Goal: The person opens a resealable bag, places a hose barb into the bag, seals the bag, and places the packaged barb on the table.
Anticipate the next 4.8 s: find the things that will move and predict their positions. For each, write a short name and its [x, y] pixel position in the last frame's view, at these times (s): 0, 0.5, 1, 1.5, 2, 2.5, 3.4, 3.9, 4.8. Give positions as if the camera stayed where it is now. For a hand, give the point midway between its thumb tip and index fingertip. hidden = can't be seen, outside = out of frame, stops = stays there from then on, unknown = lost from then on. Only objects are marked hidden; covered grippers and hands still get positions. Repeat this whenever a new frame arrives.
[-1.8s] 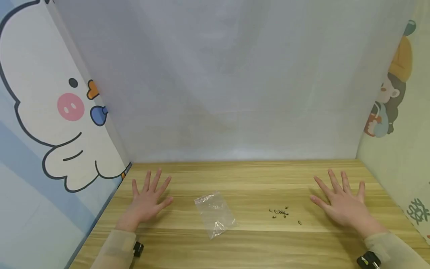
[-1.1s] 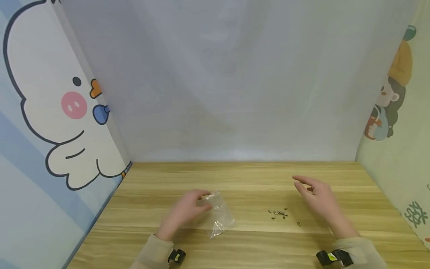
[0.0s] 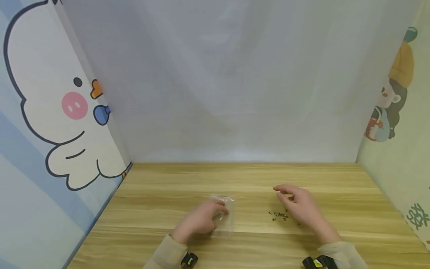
clear resealable plastic bag: [222, 216] [231, 220] [234, 219] [236, 222] [235, 223] [235, 225] [238, 226] stops
left hand: [216, 213] [228, 214] [228, 216] [229, 213] [224, 216] [226, 218] [240, 213] [241, 215] [241, 217]
right hand: [269, 187] [264, 192] [258, 197] [248, 215] [247, 222] [246, 223] [246, 222] [246, 223] [243, 224]

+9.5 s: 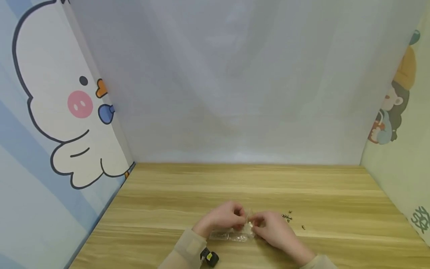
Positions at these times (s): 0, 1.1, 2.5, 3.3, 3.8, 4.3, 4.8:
clear resealable plastic bag: [239, 233] [244, 225] [243, 225] [245, 228] [244, 227] stops
left hand: [239, 218] [246, 215] [246, 218] stops

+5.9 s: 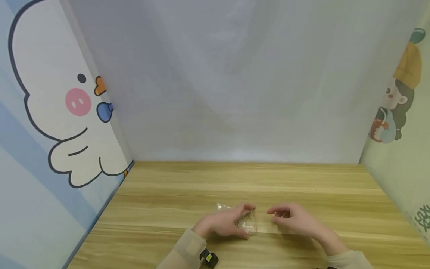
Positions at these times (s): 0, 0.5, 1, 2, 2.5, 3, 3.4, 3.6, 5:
small metal hose barb: [304, 226] [304, 226] [304, 226] [304, 226] [303, 226] [303, 227] [304, 227] [302, 227] [256, 223]
right hand: [263, 212] [283, 207] [287, 210] [294, 221] [296, 222] [297, 223] [296, 222] [294, 222] [252, 218]

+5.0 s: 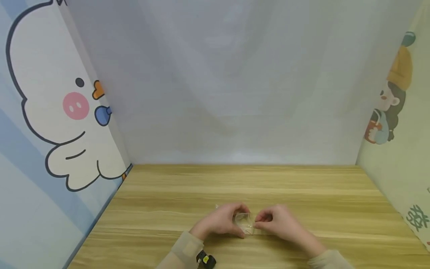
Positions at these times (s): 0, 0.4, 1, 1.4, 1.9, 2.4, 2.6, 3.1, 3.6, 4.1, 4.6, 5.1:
small metal hose barb: [253, 224] [247, 222] [245, 228] stops
right hand: [250, 219] [243, 217] [243, 217] [245, 217] [262, 211] [266, 208] [270, 209] [280, 211] stops

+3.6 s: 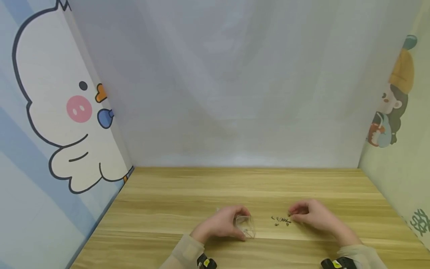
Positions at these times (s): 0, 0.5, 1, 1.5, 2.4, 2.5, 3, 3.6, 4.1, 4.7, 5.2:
small metal hose barb: [289, 214] [289, 214] [289, 215] [289, 215] [288, 214] [286, 213] [280, 215] [269, 221] [257, 223] [248, 224] [251, 232]
right hand: [283, 211] [281, 211] [281, 212] [282, 212] [281, 211] [280, 210] [272, 212] [264, 217] [253, 219] [244, 219] [245, 219]

